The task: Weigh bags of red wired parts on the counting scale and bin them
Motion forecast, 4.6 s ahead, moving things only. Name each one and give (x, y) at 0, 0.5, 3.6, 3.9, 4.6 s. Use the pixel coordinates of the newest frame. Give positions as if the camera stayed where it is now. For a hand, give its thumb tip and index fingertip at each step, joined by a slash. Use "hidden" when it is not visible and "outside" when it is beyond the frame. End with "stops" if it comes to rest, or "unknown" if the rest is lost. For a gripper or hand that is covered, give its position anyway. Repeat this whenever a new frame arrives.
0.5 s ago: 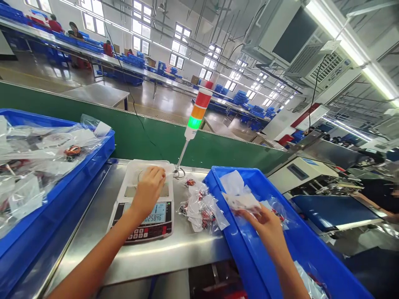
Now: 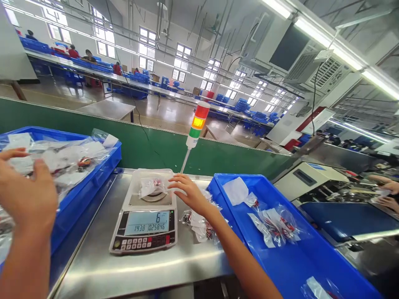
clear bag of red wired parts: hidden hidden (289, 249) (283, 247) (269, 216)
right hand: (175, 190)/(168, 190) (264, 231)/(262, 227) (247, 202)/(244, 198) (268, 238)/(268, 242) (283, 204)/(283, 208)

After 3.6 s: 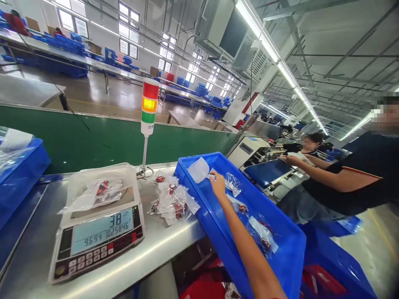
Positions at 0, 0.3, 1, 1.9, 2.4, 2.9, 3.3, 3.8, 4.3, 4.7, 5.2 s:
clear bag of red wired parts: (97, 193) (97, 193) (104, 193) stops
clear bag of red wired parts: (238, 205) (234, 206) (221, 187) (97, 237) (158, 227) (165, 227) (171, 227) (172, 227) (176, 234) stops
right hand: (207, 179)/(206, 176) (225, 202)/(226, 204) (231, 174)/(231, 177) (143, 205)/(142, 211) (177, 214)/(174, 217) unknown

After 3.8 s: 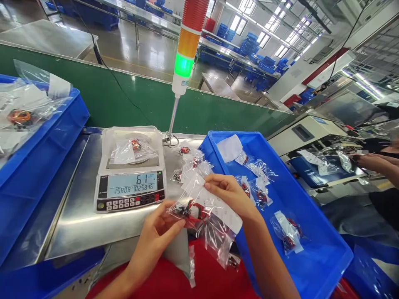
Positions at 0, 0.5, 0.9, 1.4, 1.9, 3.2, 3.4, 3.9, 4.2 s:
clear bag of red wired parts: (204, 216) (208, 224) (210, 224) (210, 222) (209, 226) hidden hidden hidden hidden
clear bag of red wired parts: hidden hidden hidden hidden hidden hidden hidden (199, 173) (208, 171)
left hand: (188, 220)/(183, 210) (186, 218)/(184, 219) (194, 231)/(189, 216) (195, 231)/(189, 211) (196, 229)/(193, 214) outside outside (102, 169)/(111, 161) (140, 159)/(146, 150)
right hand: (201, 185)/(201, 189) (200, 190)/(201, 198) (203, 192)/(201, 196) (202, 194)/(203, 198) (201, 197)/(204, 200) (135, 138)/(140, 140) (187, 160)/(186, 154) (206, 177)/(196, 172) (214, 163)/(206, 164)

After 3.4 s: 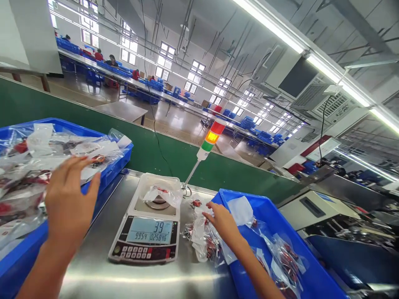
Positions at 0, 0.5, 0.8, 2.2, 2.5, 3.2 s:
clear bag of red wired parts: hidden (212, 231) (224, 230) hidden hidden hidden
clear bag of red wired parts: hidden hidden hidden (165, 195) (167, 184) (194, 229)
clear bag of red wired parts: hidden hidden hidden (287, 251) (287, 251) (275, 237)
left hand: (100, 172)/(100, 158) (154, 208)/(160, 202) (172, 204)/(178, 198) (157, 207)/(162, 193) (161, 179)/(160, 179) (204, 256)/(207, 252)
right hand: (204, 214)/(202, 207) (220, 238)/(209, 229) (230, 222)/(221, 222) (231, 240)/(226, 234) (258, 239)/(253, 235) (270, 233)/(266, 231)

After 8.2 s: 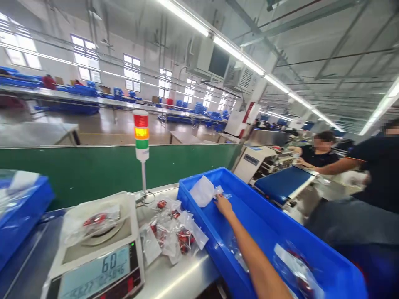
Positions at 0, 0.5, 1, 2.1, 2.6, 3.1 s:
clear bag of red wired parts: (92, 223) (92, 223) (99, 221) (98, 223) (107, 223) (112, 220)
clear bag of red wired parts: hidden (247, 219) (202, 198) hidden hidden hidden
right hand: (212, 202)/(214, 197) (249, 218)/(245, 223) (209, 201)/(205, 197) unknown

